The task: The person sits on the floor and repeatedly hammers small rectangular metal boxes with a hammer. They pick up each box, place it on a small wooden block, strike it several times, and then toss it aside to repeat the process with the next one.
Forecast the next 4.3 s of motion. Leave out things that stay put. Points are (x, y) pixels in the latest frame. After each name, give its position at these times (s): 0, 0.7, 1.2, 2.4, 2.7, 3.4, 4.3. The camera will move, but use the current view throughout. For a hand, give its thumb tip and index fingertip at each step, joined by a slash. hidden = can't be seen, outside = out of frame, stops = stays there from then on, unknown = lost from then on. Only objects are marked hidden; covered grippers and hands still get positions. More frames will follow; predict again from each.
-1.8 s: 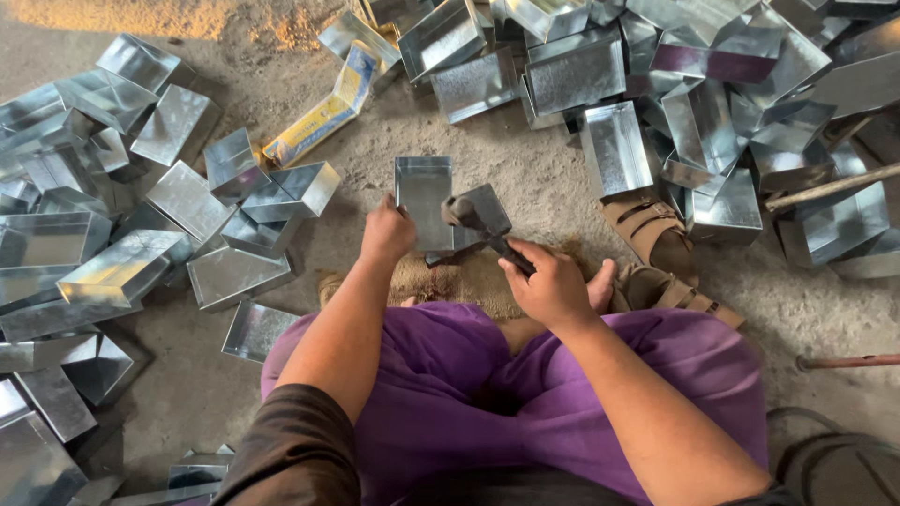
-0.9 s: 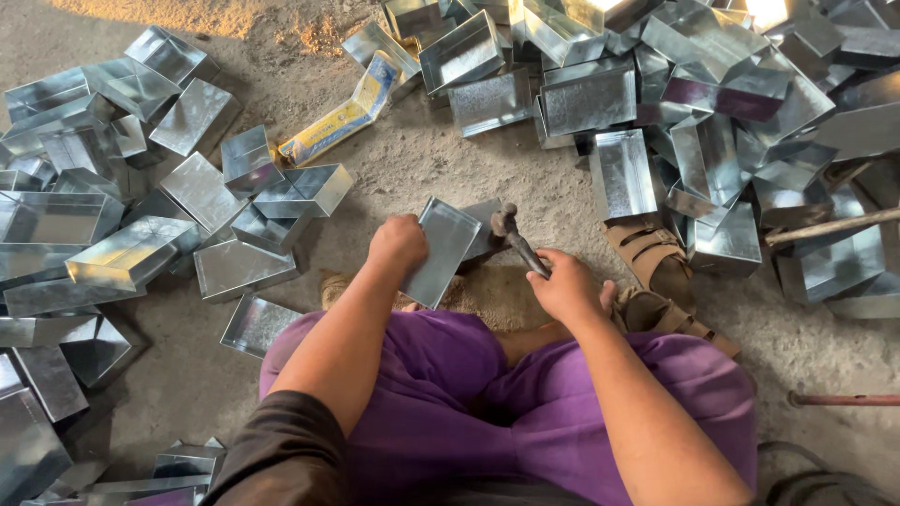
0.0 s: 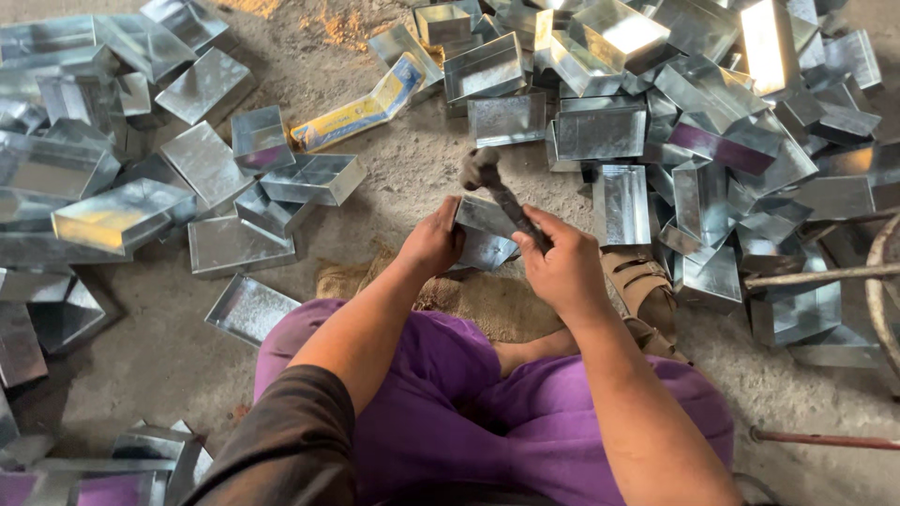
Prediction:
hammer: (502, 197) (535, 242) (542, 244) (743, 237) (522, 244) (573, 224) (560, 233)
rectangular metal box: (485, 232) (441, 230) (446, 231) (436, 252) (423, 246) (445, 228) (445, 209)
left hand: (459, 227)/(461, 199) (460, 225)/(469, 222) (464, 227)/(474, 220) (448, 252)/(422, 208) (436, 237)/(408, 216) (467, 252)/(446, 189) (415, 209)/(414, 202)
right hand: (520, 234)/(530, 207) (551, 267)/(564, 253) (545, 274)/(559, 258) (682, 287)/(693, 284) (537, 267)/(549, 257) (568, 260)/(582, 243) (553, 271)/(564, 256)

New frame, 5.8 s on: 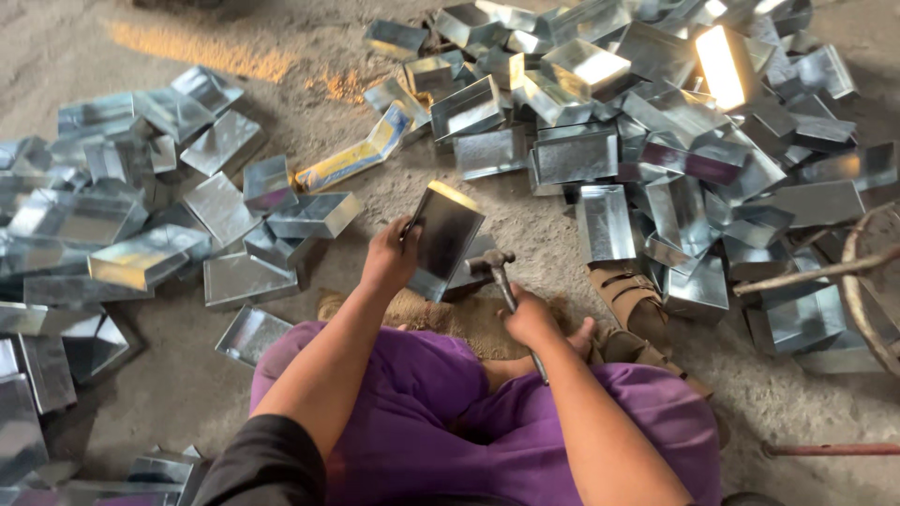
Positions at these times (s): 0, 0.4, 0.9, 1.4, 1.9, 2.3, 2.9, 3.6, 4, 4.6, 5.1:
hammer: (508, 292) (522, 296) (506, 178) (562, 174) (655, 151) (493, 202) (578, 243) (519, 262) (486, 274) (495, 288) (514, 289)
rectangular metal box: (440, 240) (442, 247) (463, 250) (456, 248) (458, 251) (456, 250) (432, 262) (426, 255) (489, 316) hidden hidden
rectangular metal box: (255, 336) (255, 336) (255, 336) (255, 336) (255, 336) (255, 336) (255, 336) (255, 336) (255, 336) (255, 336) (276, 315)
left hand: (415, 229)/(411, 219) (424, 244)/(423, 225) (431, 255)/(426, 228) (425, 245)/(424, 226) (431, 253)/(432, 234) (427, 250)/(430, 233) (426, 241)/(423, 236) (428, 294)/(420, 225) (454, 355)/(494, 274) (506, 219)/(504, 174) (286, 328)/(261, 305)
right hand: (500, 310)/(505, 287) (520, 310)/(515, 303) (510, 271)/(521, 222) (558, 279)/(578, 240) (583, 284)/(615, 255) (513, 281)/(522, 245) (559, 300)/(570, 285) (528, 317)/(532, 309) (501, 326)/(507, 315) (507, 327)/(512, 317) (507, 324)/(521, 313)

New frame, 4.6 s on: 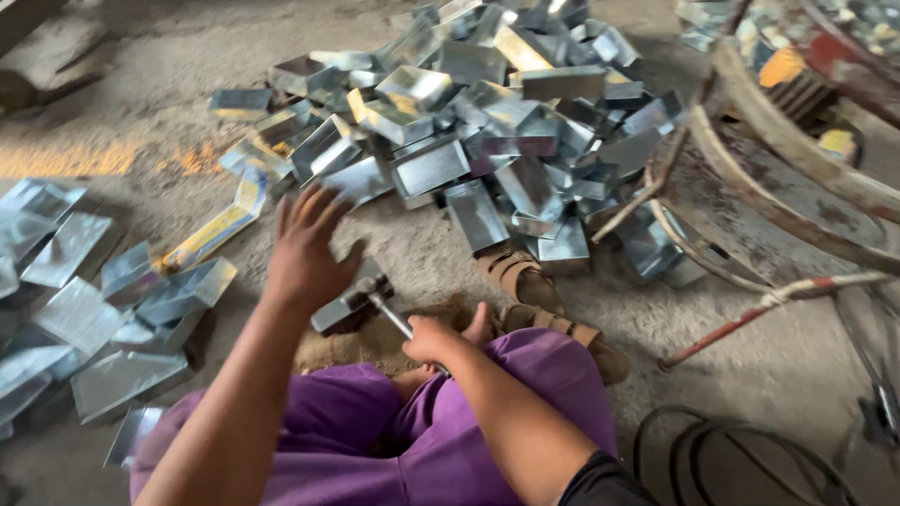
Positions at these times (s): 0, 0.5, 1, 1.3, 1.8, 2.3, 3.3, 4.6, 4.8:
hammer: (388, 311) (409, 307) (407, 303) (399, 310) (385, 272) (384, 297) (433, 264) (387, 217) (461, 215)
rectangular metal box: (136, 439) (155, 407) (136, 399) (150, 329) (286, 287) (303, 284) (302, 311) (325, 277) (334, 268)
left hand: (356, 244)/(342, 204) (178, 417)/(143, 402) (190, 398)/(190, 400) (186, 297)/(190, 311) (355, 305)/(332, 271) (314, 328)/(300, 259) (304, 300)/(294, 307) (317, 273)/(314, 258) (325, 276)/(317, 256)
right hand: (408, 344)/(412, 333) (411, 341)/(422, 328) (408, 332)/(414, 321) (404, 333)/(401, 329) (397, 318)/(402, 302) (416, 332)/(418, 308) (423, 309)/(424, 305) (407, 283)/(413, 248) (418, 246)/(433, 215)

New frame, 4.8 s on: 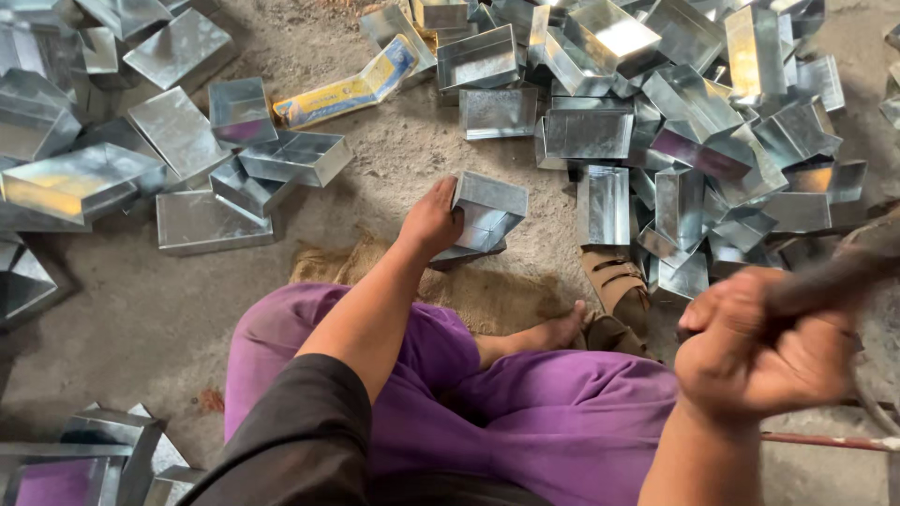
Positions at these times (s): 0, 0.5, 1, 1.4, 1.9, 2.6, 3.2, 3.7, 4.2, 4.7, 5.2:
hammer: (830, 281) (538, 161) (647, 211) (539, 238) (553, 232) (561, 229) (837, 298) (517, 189) (707, 215) (532, 234) (550, 238)
rectangular metal box: (487, 214) (487, 214) (435, 221) (437, 216) (439, 210) (417, 218) (476, 223) (476, 221) (433, 221) (432, 219) (438, 230)
left hand: (456, 210)/(456, 186) (455, 209)/(455, 189) (451, 219)/(463, 204) (449, 207)/(465, 200) (451, 220)/(451, 179) (418, 205)/(427, 194) (451, 212)/(454, 193) (450, 210)/(455, 189) (444, 207)/(458, 204) (447, 208)/(459, 203) (447, 225)/(442, 190)
right hand: (724, 282)/(762, 255) (548, 238)/(562, 200) (608, 280)/(618, 269) (549, 289)/(556, 272) (551, 289)/(555, 282) (562, 287)/(568, 274) (745, 308)/(773, 278) (532, 257)/(546, 228) (625, 283)/(636, 271) (538, 285)/(547, 266) (552, 286)/(561, 269)

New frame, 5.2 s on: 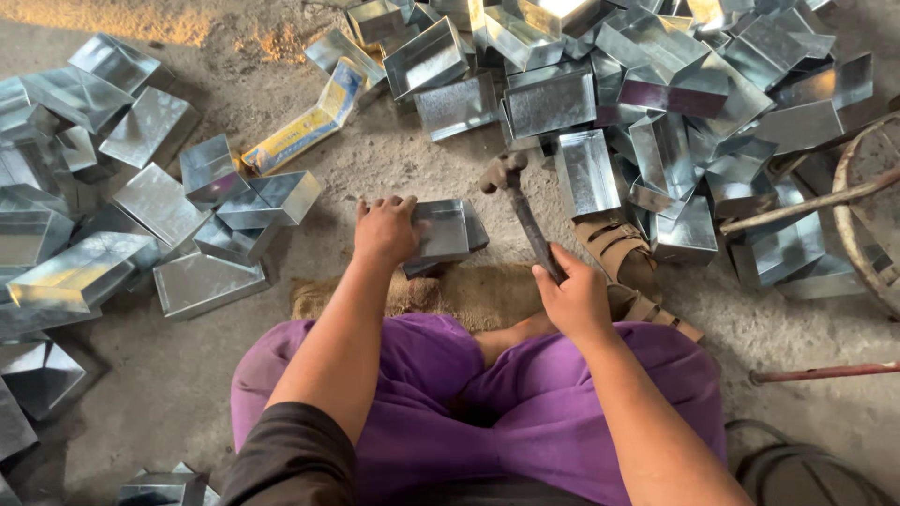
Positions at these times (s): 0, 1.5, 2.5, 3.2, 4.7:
hammer: (523, 215) (505, 234) (497, 230) (498, 254) (507, 234)
rectangular metal box: (419, 232) (416, 224) (399, 237) (770, 102) hidden
left hand: (425, 225)/(413, 191) (412, 266)/(397, 193) (398, 234)/(369, 214) (671, 102)/(748, 53) (314, 207)/(285, 162)
right hand: (536, 263)/(542, 244) (536, 271)/(534, 251) (510, 279)/(518, 270) (504, 289)/(512, 277) (504, 264)/(507, 252)

